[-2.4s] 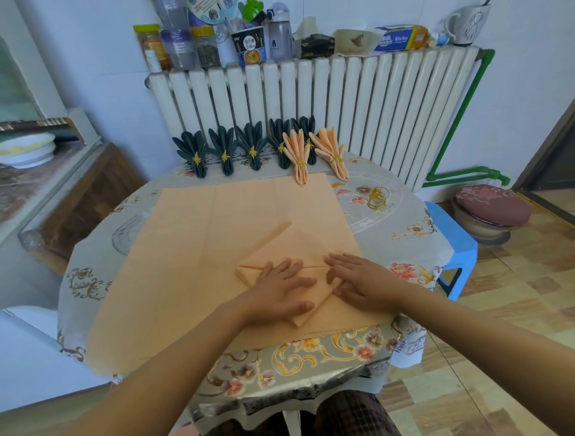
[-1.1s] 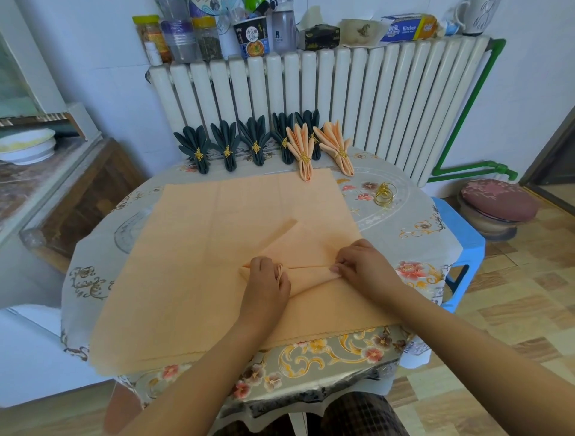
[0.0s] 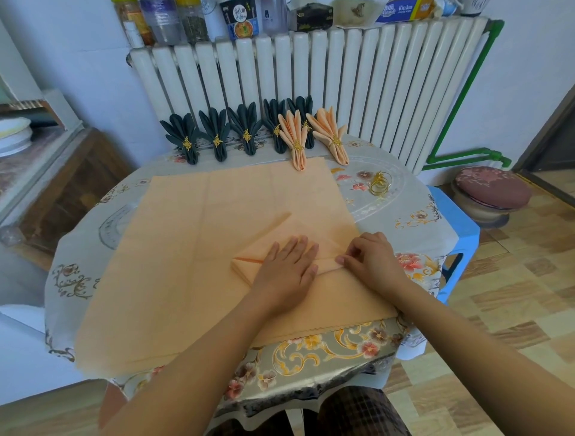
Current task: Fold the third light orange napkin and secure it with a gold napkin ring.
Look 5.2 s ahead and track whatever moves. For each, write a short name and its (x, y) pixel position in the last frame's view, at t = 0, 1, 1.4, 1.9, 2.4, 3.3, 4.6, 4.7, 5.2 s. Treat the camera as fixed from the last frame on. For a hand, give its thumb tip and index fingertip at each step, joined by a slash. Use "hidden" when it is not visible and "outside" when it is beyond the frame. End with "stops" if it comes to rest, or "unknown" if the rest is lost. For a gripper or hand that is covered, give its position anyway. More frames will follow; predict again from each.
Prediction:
light orange cloth napkin: (295, 258) (297, 257) (295, 258) (294, 262) (291, 263) (287, 268) (275, 252) (273, 257) (270, 254)
left hand: (314, 263)/(315, 239) (310, 235)/(323, 221) (318, 232)/(317, 231) (306, 256)/(304, 257) (303, 260)/(305, 249) (301, 264)/(297, 255) (277, 241)/(283, 242) (274, 249)/(278, 249) (263, 258)/(240, 252)
right hand: (337, 255)/(347, 256) (323, 258)/(333, 237) (326, 254)/(336, 231) (325, 253)/(327, 235) (338, 262)/(331, 262) (319, 262)/(322, 255) (308, 254)/(306, 252) (303, 256)/(303, 251) (295, 255)/(299, 251)

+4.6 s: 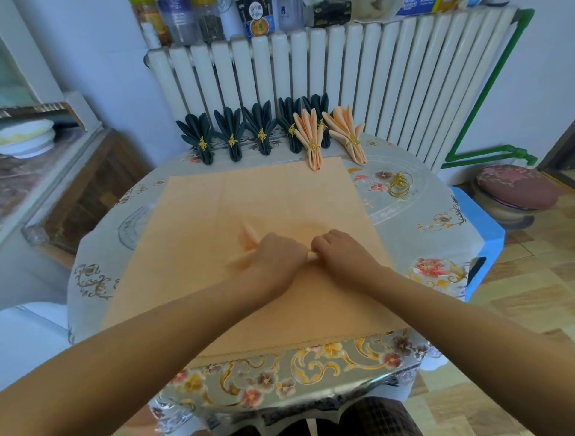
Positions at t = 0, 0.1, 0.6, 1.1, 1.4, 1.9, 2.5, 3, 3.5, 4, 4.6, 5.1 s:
light orange cloth napkin: (292, 255) (290, 261) (287, 257) (281, 255) (281, 256) (287, 264) (291, 260) (291, 244) (290, 237) (309, 210) (330, 192) (327, 194)
left hand: (295, 245)/(301, 245) (292, 253)/(295, 252) (280, 262)/(257, 255) (270, 247)/(249, 233) (272, 251)/(260, 224) (286, 262)/(291, 236) (292, 265)/(295, 235) (288, 238)/(286, 235) (292, 243)/(286, 234) (321, 208)/(319, 203) (337, 187)/(331, 182) (335, 188)/(329, 182)
right hand: (325, 258)/(324, 255) (320, 259)/(320, 254) (312, 259)/(316, 255) (313, 246)/(309, 244) (313, 248)/(308, 245) (321, 267)/(313, 261) (318, 259)/(315, 256) (313, 252)/(314, 240) (316, 246)/(314, 238) (341, 220)/(339, 211) (385, 186)/(416, 180) (395, 185)/(413, 185)

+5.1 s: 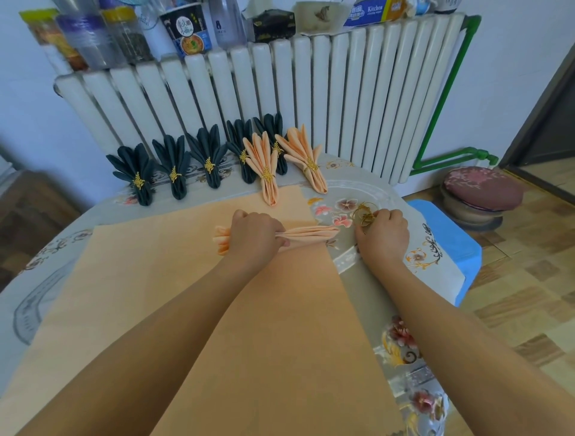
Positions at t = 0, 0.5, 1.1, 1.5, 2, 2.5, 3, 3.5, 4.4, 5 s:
light orange cloth napkin: (282, 237) (266, 250) (231, 297) (199, 328) (200, 338) (215, 334) (219, 338) (220, 330) (220, 196) (226, 178)
gold leaf napkin ring: (366, 218) (363, 221) (293, 297) (235, 329) (230, 341) (229, 351) (232, 348) (224, 339) (225, 208) (230, 189)
left hand: (289, 231)/(283, 222) (271, 246)/(265, 238) (234, 294)/(237, 283) (225, 328)/(230, 288) (218, 337)/(224, 288) (205, 319)/(203, 329) (201, 314)/(198, 330) (193, 315)/(200, 321) (207, 194)/(211, 201) (216, 179)/(219, 183)
right hand: (359, 218)/(380, 216) (355, 233)/(366, 215) (284, 315)/(281, 281) (236, 353)/(231, 310) (217, 363)/(230, 328) (213, 363)/(240, 333) (223, 305)/(233, 326) (235, 301)/(240, 322) (238, 188)/(236, 196) (243, 168)/(237, 180)

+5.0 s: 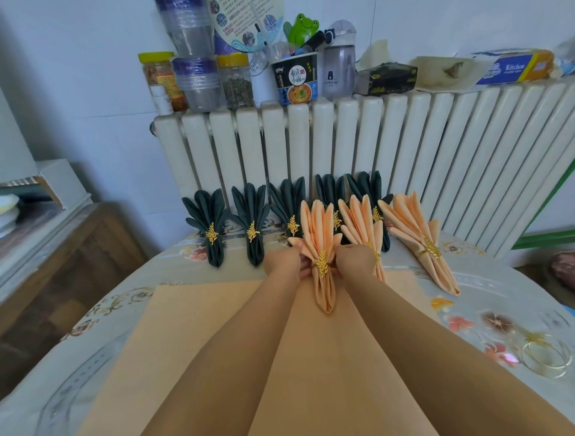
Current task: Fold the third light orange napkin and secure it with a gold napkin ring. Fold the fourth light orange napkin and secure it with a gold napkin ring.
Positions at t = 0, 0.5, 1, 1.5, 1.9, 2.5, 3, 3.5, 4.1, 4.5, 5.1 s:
light orange cloth napkin: (292, 373) (292, 373) (292, 373) (292, 373) (292, 373) (292, 373) (295, 388) (300, 422) outside outside outside
left hand: (304, 248)/(307, 253) (307, 242)/(311, 253) (303, 253)/(303, 264) (302, 361)/(300, 367) outside outside outside outside outside outside (161, 420)/(160, 424)
right hand: (341, 240)/(333, 257) (340, 240)/(332, 256) (343, 259)/(345, 256) (368, 387)/(359, 356) outside outside outside outside outside (400, 410)/(398, 403) (380, 370)/(380, 371)

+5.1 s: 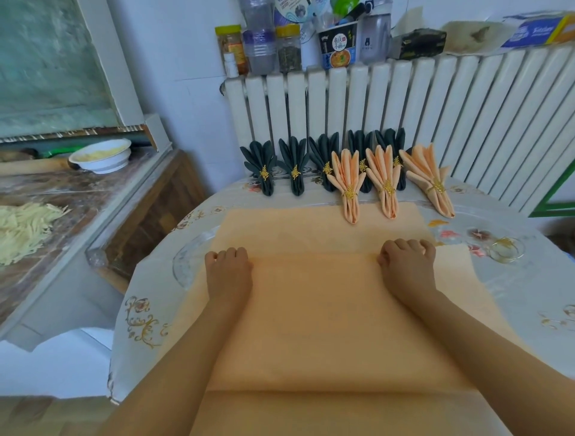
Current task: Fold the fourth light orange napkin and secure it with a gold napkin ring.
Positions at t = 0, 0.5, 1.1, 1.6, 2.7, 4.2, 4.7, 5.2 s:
light orange cloth napkin: (323, 315) (329, 315) (341, 314) (341, 314) (354, 385) (365, 379) (407, 413) (418, 410)
left hand: (241, 271)/(242, 271) (318, 295)/(310, 270) (326, 336)/(315, 297) (268, 331)/(262, 301) outside (238, 302)/(236, 292) (336, 387)/(322, 369) (293, 384)/(300, 342)
right hand: (383, 251)/(384, 254) (379, 255)/(375, 245) (368, 329)/(364, 313) (428, 332)/(434, 302) outside (313, 361)/(301, 345) (342, 341)/(327, 385) (334, 410)/(335, 411)

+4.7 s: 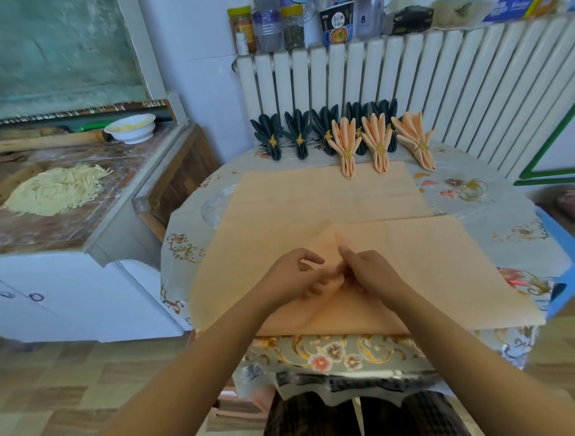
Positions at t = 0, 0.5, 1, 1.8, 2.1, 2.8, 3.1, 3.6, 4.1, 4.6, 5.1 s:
light orange cloth napkin: (382, 274) (391, 278) (392, 277) (379, 277) (379, 277) (379, 277) (379, 277) (376, 278) (378, 280) (360, 293) (358, 292)
left hand: (334, 267)/(325, 261) (304, 279)/(308, 255) (306, 279)/(309, 252) (320, 287)/(310, 252) (318, 286)/(309, 251) (338, 247)/(337, 225) (340, 247)/(339, 224) (339, 244)/(340, 222) (341, 242)/(339, 222) (360, 254)/(349, 222) (362, 259)/(353, 228)
right hand: (339, 243)/(329, 274) (334, 292)/(334, 290) (332, 296)/(329, 296) (333, 238)/(333, 220) (324, 290)/(337, 253) (337, 316)/(344, 270) (392, 235)/(386, 222) (423, 221)/(428, 219) (427, 238)/(425, 246) (361, 315)/(359, 310) (369, 315)/(352, 284)

